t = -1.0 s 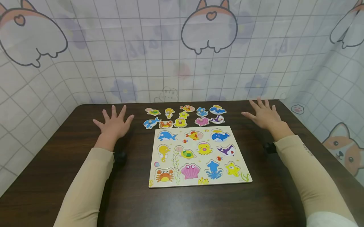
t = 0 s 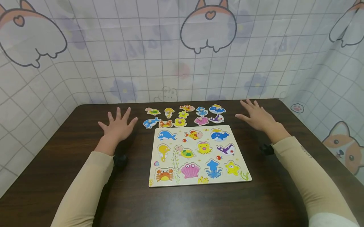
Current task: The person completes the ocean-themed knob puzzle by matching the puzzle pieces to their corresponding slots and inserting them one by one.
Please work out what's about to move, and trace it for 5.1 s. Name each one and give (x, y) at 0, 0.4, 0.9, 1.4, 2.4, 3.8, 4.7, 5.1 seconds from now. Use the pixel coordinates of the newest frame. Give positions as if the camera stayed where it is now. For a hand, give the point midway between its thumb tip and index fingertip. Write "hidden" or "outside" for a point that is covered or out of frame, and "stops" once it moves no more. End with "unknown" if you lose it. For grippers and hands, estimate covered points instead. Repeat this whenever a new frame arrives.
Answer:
purple orca puzzle piece: (217, 119) (217, 119) (217, 119) (217, 119) (217, 119) (216, 120) (219, 119) (225, 122)

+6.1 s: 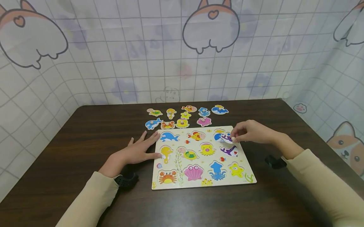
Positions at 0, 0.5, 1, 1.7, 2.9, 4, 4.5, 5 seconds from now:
purple orca puzzle piece: (228, 140) (227, 146) (228, 149) stops
right hand: (230, 139) (229, 144) (229, 149) (229, 151) (229, 151) (222, 120) (210, 113) (203, 114)

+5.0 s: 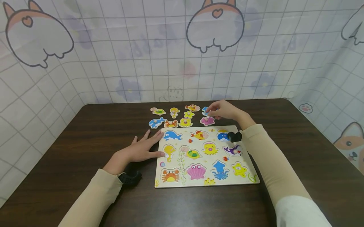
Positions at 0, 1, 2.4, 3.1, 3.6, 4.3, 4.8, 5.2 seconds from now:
pink shell puzzle piece: (208, 121) (207, 121) (207, 119) (206, 124) (205, 133) (203, 154) (200, 167) (197, 170)
right hand: (207, 113) (205, 119) (205, 118) (204, 123) (203, 132) (201, 152) (198, 164) (196, 167)

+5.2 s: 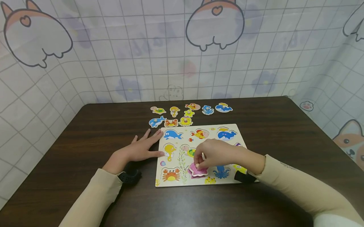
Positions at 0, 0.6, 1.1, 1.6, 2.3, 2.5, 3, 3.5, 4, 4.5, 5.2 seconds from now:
right hand: (196, 166) (194, 168) (193, 169) (193, 168) (207, 116) (213, 107) (221, 101) (222, 104) (222, 107) (222, 109) (224, 104)

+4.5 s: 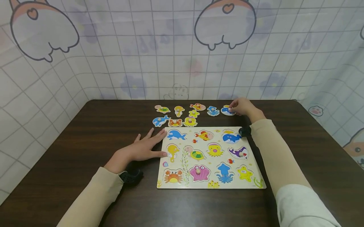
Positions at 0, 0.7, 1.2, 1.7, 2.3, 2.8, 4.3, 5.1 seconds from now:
blue whale puzzle piece: (229, 110) (232, 105) (230, 108) (230, 116) (231, 125) (233, 133) (234, 138) (234, 140)
right hand: (227, 110) (230, 105) (229, 107) (227, 115) (229, 124) (230, 130) (230, 135) (229, 135)

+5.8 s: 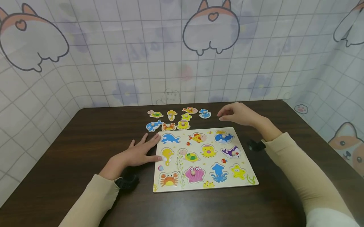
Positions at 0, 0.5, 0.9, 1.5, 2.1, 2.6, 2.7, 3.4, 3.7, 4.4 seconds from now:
yellow octopus puzzle piece: (183, 125) (183, 125) (183, 125) (183, 125) (183, 125) (184, 123) (184, 122) (191, 119) (195, 120) (204, 131)
right hand: (218, 118) (203, 111) (192, 111) (182, 119) (182, 124) (182, 122) (182, 121) (189, 118) (193, 119) (202, 130)

